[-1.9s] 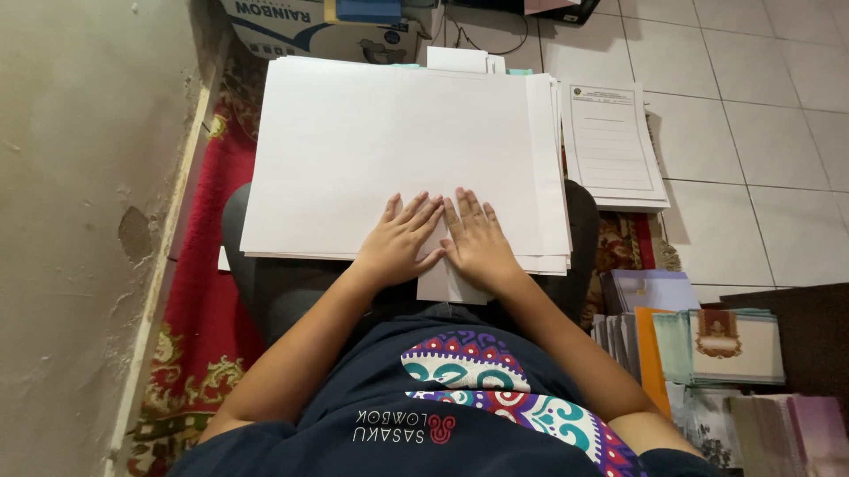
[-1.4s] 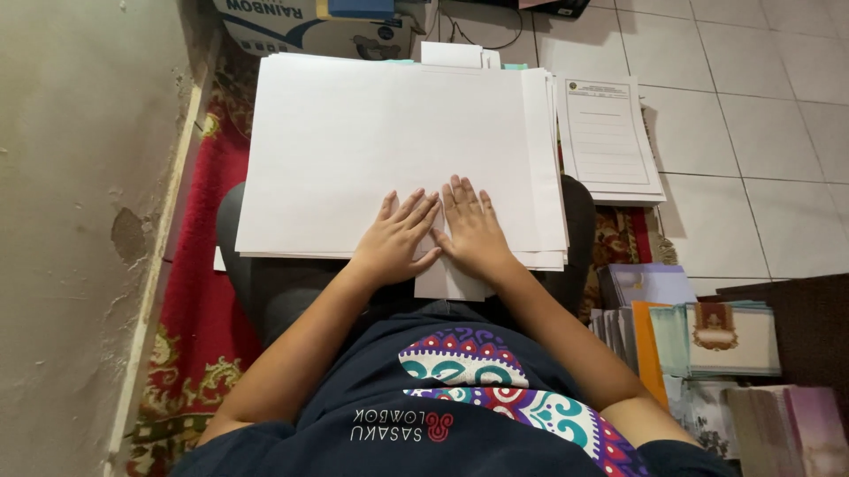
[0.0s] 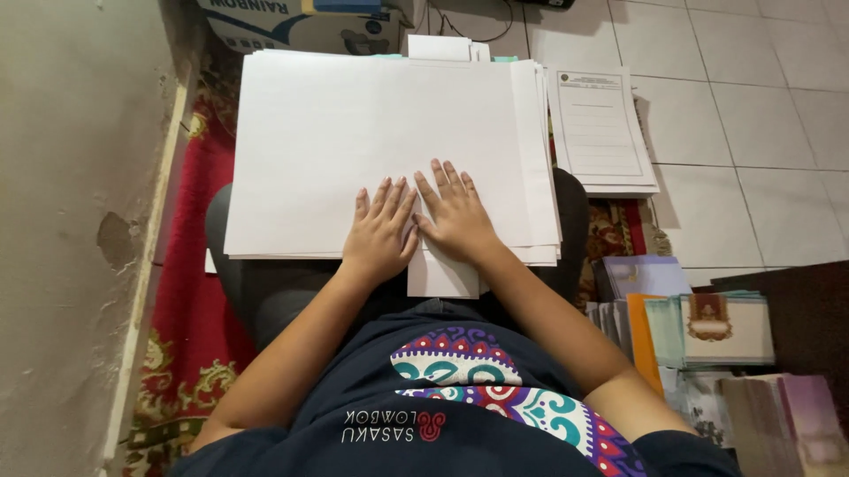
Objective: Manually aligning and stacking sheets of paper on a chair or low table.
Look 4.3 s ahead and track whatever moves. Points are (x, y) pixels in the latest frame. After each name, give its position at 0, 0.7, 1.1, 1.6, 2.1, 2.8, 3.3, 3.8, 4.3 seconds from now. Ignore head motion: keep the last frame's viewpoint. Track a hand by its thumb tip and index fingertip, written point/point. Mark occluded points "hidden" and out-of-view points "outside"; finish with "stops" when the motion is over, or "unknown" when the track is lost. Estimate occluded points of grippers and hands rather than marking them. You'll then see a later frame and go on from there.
large white paper sheet with folding flaps: (389, 154) (389, 154) (389, 154) (389, 154) (389, 154) (391, 157) (383, 155) (347, 156) (347, 153)
left hand: (417, 230)/(415, 190) (417, 231)/(416, 191) (418, 231)/(416, 191) (419, 229)/(416, 190) (433, 238)/(429, 200) (467, 261)/(457, 219) (441, 253)/(464, 227) (435, 251)/(447, 223) (438, 256)/(469, 224)
right hand: (413, 217)/(417, 175) (437, 205)/(452, 167) (419, 212)/(428, 171) (432, 210)/(446, 170) (439, 203)/(453, 166) (540, 205)/(553, 189) (540, 217)/(546, 187) (477, 218)/(482, 186) (471, 180)/(482, 148)

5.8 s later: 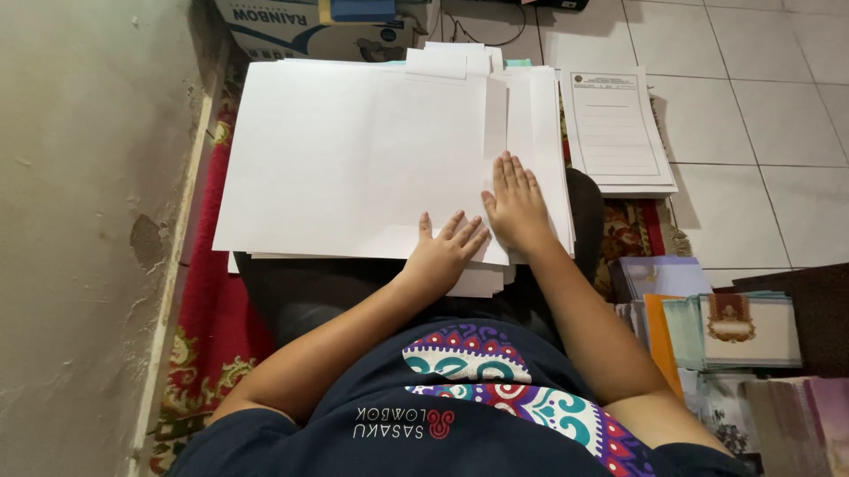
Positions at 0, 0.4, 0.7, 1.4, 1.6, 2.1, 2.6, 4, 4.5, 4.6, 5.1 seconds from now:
right hand: (482, 197)/(497, 165) (480, 152)/(495, 124) (477, 185)/(492, 155) (482, 148)/(497, 120) (482, 120)/(498, 95) (482, 132)/(498, 105) (480, 156)/(494, 127) (483, 150)/(495, 125) (481, 146)/(494, 120) (480, 153)/(493, 127) (482, 130)/(496, 105)

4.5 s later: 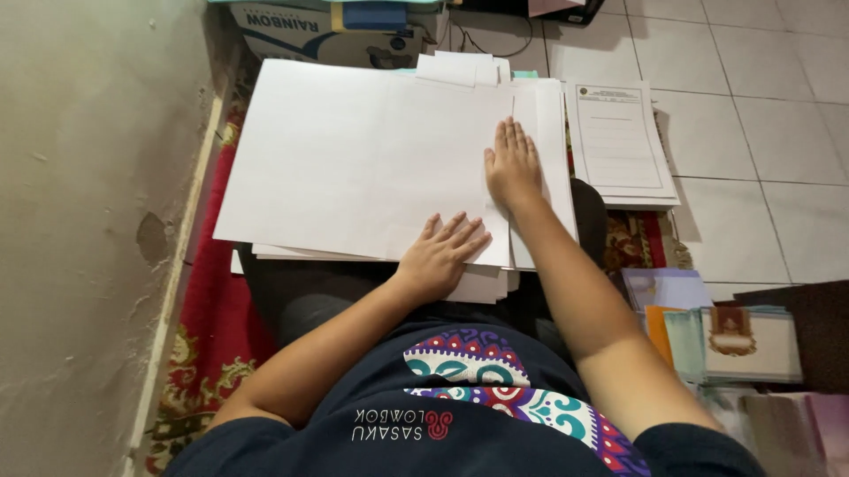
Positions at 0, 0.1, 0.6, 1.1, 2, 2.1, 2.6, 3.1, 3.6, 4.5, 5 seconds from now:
right hand: (486, 153)/(500, 127) (485, 160)/(499, 134) (487, 137)/(502, 113) (487, 123)/(505, 98) (489, 148)/(505, 124) (490, 163)/(505, 139) (486, 148)/(499, 123) (484, 123)/(501, 101) (478, 153)/(498, 128) (480, 124)/(501, 103) (476, 124)/(502, 103)

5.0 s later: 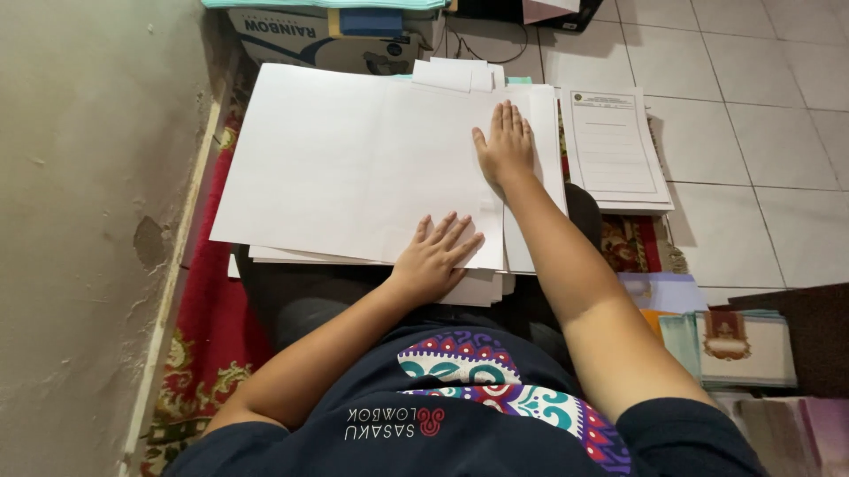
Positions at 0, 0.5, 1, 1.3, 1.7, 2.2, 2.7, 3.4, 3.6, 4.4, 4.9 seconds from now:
large white paper sheet with folding flaps: (370, 163) (369, 163) (371, 161) (370, 162) (373, 153) (503, 190) (429, 185) stops
left hand: (464, 272)/(482, 236) (465, 269)/(482, 235) (468, 270)/(484, 234) (468, 269)/(483, 234) (456, 245)/(487, 220) (403, 236)/(427, 224) (339, 153)/(328, 135) (364, 165)/(347, 142) (370, 164)/(353, 140) (377, 161)/(355, 135) (378, 168)/(363, 141)
right hand: (472, 128)/(498, 108) (464, 148)/(494, 124) (468, 147)/(497, 128) (468, 125)/(497, 105) (521, 170)/(509, 159) (652, 179)/(637, 155) (515, 194)/(522, 184) (484, 153)/(510, 129) (460, 170)/(482, 143) (467, 168)/(493, 141) (472, 155)/(496, 128)

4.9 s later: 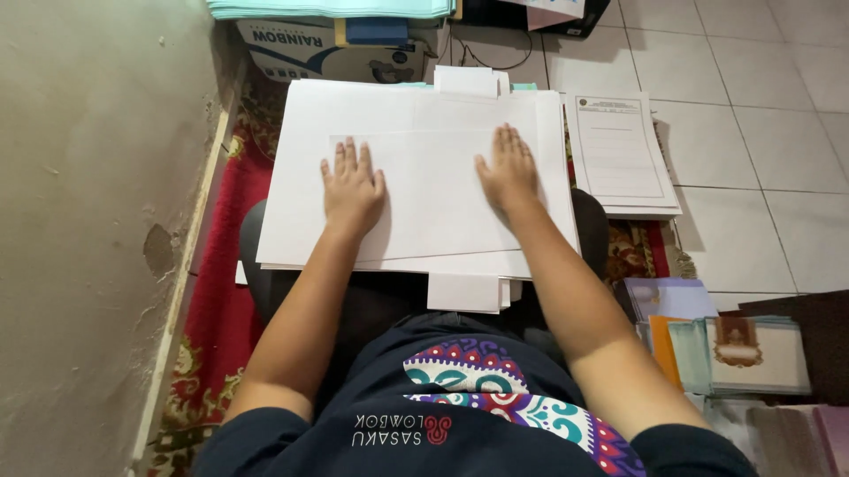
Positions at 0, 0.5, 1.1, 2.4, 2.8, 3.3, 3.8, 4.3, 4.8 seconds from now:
left hand: (381, 175)/(366, 148) (402, 159)/(392, 134) (394, 202)/(387, 173) (373, 195)/(359, 167) (409, 183)/(406, 151) (392, 181)/(378, 148) (378, 210)/(363, 179) (390, 183)/(381, 154) (412, 165)/(402, 137)
right hand: (474, 160)/(498, 133) (432, 165)/(451, 134) (430, 189)/(446, 157) (484, 182)/(507, 152) (427, 175)/(443, 144) (434, 176)/(456, 148) (480, 175)/(505, 148) (452, 164)/(472, 135) (418, 172)/(433, 139)

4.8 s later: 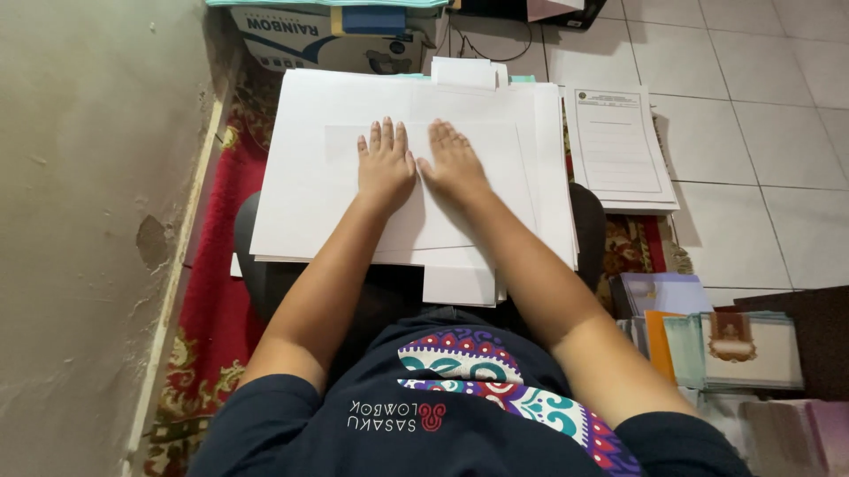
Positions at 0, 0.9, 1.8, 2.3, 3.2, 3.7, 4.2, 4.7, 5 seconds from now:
left hand: (410, 155)/(400, 127) (404, 159)/(404, 132) (401, 152)/(404, 127) (362, 196)/(347, 170) (391, 148)/(382, 122) (369, 214)/(357, 182) (365, 170)/(355, 143) (389, 166)/(380, 140) (354, 160)/(338, 134)
right hand: (415, 163)/(432, 129) (413, 168)/(433, 136) (437, 153)/(442, 121) (476, 188)/(501, 153) (426, 156)/(447, 127) (477, 186)/(505, 155) (465, 153)/(489, 125) (403, 179)/(422, 143) (477, 154)/(501, 125)

